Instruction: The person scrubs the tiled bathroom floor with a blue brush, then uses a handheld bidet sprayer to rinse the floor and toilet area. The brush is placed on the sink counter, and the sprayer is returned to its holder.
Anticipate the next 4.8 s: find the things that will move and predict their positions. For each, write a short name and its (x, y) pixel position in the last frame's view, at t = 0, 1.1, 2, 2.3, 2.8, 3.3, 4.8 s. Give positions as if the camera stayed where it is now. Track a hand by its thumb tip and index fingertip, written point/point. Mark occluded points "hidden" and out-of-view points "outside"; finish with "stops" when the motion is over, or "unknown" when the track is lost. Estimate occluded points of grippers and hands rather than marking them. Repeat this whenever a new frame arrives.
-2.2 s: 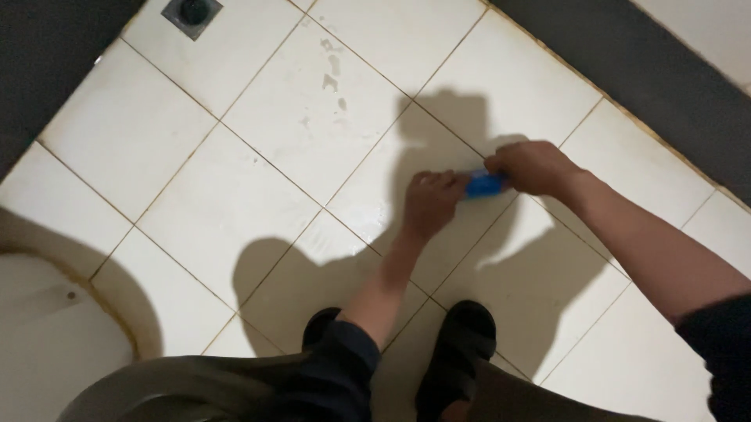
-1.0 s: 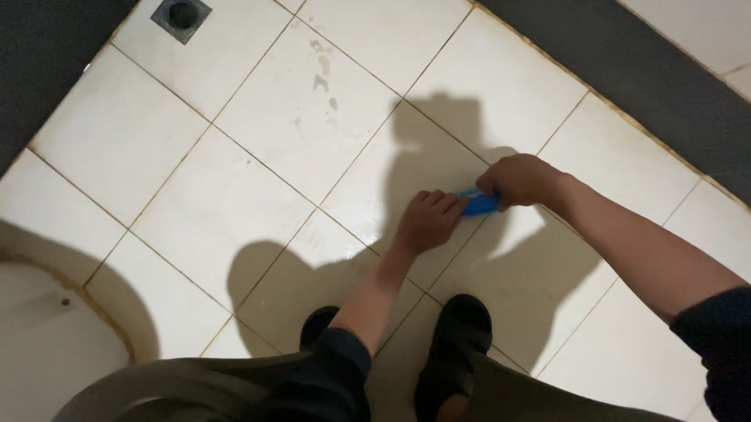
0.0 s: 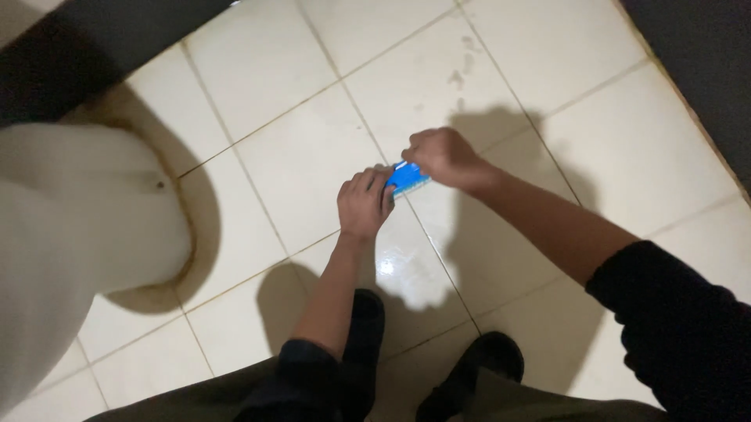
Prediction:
blue scrub brush: (406, 177) (371, 179) (397, 199) (421, 224) (464, 257) (484, 272) (489, 281)
left hand: (392, 187)/(391, 172) (356, 187)/(358, 172) (378, 194)/(386, 186) (397, 221)/(406, 211) (440, 257)/(451, 246) (459, 270)/(473, 264) (463, 282)/(479, 274)
right hand: (417, 167)/(414, 164) (391, 175)/(385, 167) (418, 198)/(410, 190) (444, 223)/(437, 214) (486, 260)/(479, 250) (505, 275)/(501, 265) (513, 291)/(509, 280)

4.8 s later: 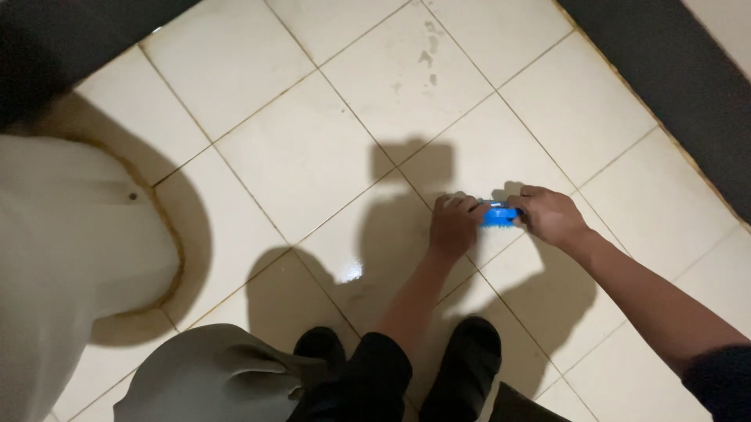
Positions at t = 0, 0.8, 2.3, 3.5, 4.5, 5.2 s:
blue scrub brush: (496, 215) (386, 192) (475, 211) (516, 232) (410, 193) (494, 215)
left hand: (474, 220)/(487, 208) (369, 201)/(371, 188) (454, 213)/(462, 203) (493, 234)/(502, 221) (397, 198)/(398, 188) (476, 217)/(481, 206)
right hand: (518, 219)/(513, 211) (403, 181)/(394, 177) (494, 214)/(488, 204) (533, 243)/(531, 232) (431, 191)/(427, 182) (515, 227)/(508, 213)

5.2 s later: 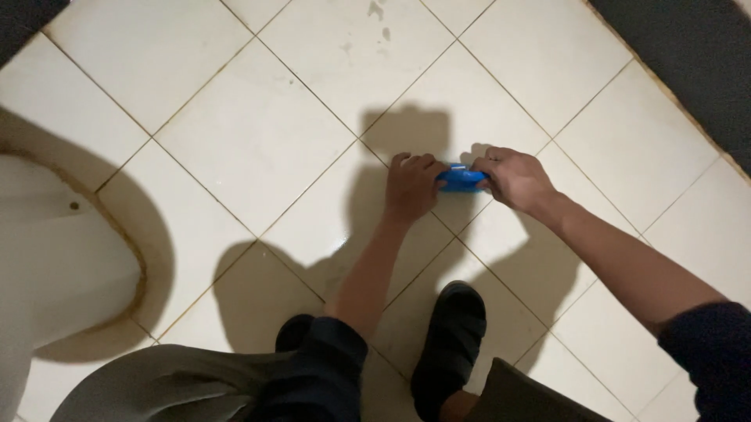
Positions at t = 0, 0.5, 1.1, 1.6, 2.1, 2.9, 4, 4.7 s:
blue scrub brush: (460, 178) (377, 178) (333, 182) (435, 182) (436, 181) (297, 184) (344, 179) (348, 161)
left hand: (442, 183)/(445, 171) (360, 188)/(360, 172) (317, 193)/(315, 179) (419, 188)/(421, 174) (421, 189)/(421, 174) (282, 197)/(276, 185) (323, 181)/(326, 169) (325, 166)/(329, 157)
right hand: (482, 188)/(474, 175) (402, 172)/(391, 163) (354, 178)/(346, 170) (456, 186)/(450, 175) (458, 182)/(451, 172) (316, 177)/(307, 169) (364, 169)/(358, 161) (366, 156)/(359, 145)

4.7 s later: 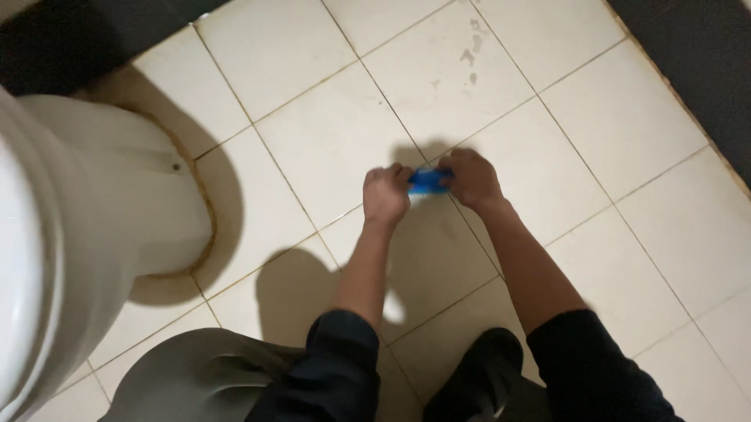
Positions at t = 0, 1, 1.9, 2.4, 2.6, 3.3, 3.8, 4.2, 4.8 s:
blue scrub brush: (427, 182) (403, 143) (448, 167) hidden hidden hidden hidden hidden hidden
left hand: (406, 182)/(411, 175) (356, 147)/(379, 130) unknown
right hand: (445, 181)/(440, 170) (438, 140)/(435, 125) unknown

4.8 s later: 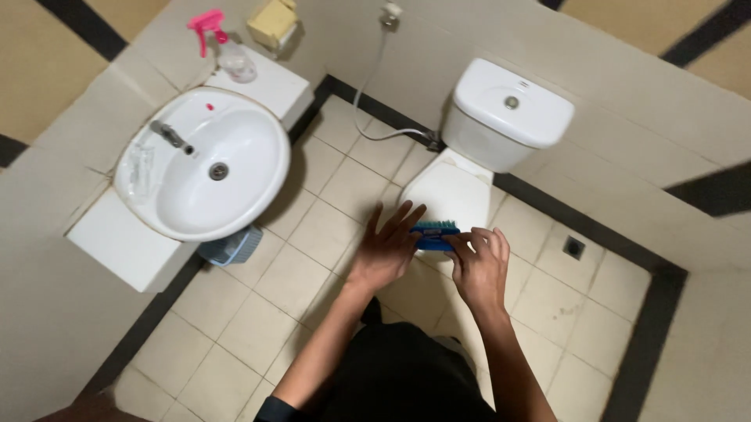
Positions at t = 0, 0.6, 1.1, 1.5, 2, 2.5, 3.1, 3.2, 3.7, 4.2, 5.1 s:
blue scrub brush: (434, 237) (370, 178) (334, 128) (306, 102) (284, 79) (282, 81) (275, 92) stops
white handheld bidet sprayer: (390, 15) (390, 15) (390, 15) (390, 15) (390, 15) (390, 15) (390, 15) (390, 15) (390, 15) (394, 12) (419, 30)
left hand: (415, 242)/(417, 231) (346, 180)/(343, 168) (313, 124)/(308, 118) (278, 87)/(277, 81) (259, 63)/(257, 58) (261, 67)/(251, 55) (321, 44)/(315, 16) (333, 34)/(330, 2) (373, 23)/outside (387, 10)/outside (416, 18)/(424, 4)
right hand: (451, 250)/(451, 237) (375, 173)/(371, 161) (334, 105)/(328, 92) (303, 76)/(299, 68) (276, 47)/(267, 39) (274, 45)/(262, 33) (356, 21)/outside (370, 21)/outside (403, 13)/outside (392, 2)/outside (429, 9)/outside

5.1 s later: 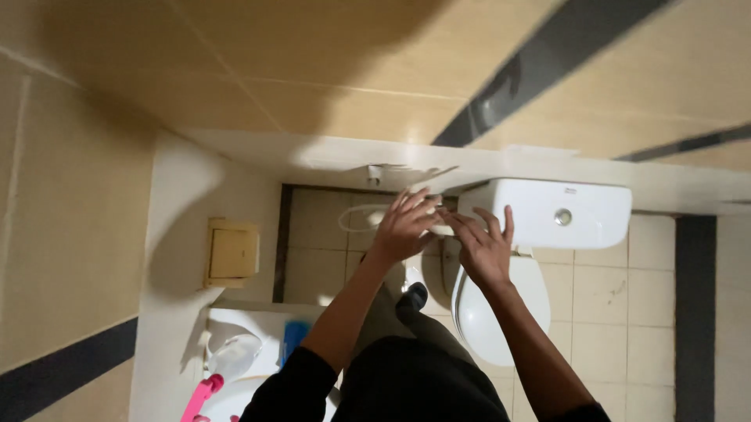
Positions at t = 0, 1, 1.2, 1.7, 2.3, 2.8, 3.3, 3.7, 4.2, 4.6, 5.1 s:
white handheld bidet sprayer: (439, 225) (636, 415) (623, 397) (549, 360) (515, 366) (481, 377) (486, 381) (496, 385) (502, 390) (500, 383) (490, 398)
left hand: (441, 235)/(443, 212) outside/(656, 418) (633, 412)/(637, 396) (564, 371)/(575, 360) (525, 384)/(535, 375) (491, 394)/(495, 387) (493, 397)/(496, 389) (504, 401)/(500, 391) (504, 401)/(508, 393) (501, 395)/(506, 389) (496, 413)/(498, 401)
right hand: (463, 232)/(447, 218) outside outside/(689, 415) (512, 340)/(539, 363) (494, 350)/(512, 358) (466, 362)/(469, 353) (478, 373)/(479, 362) (489, 376)/(487, 366) (497, 385)/(493, 376) (490, 376)/(490, 373) (481, 387)/(478, 383)

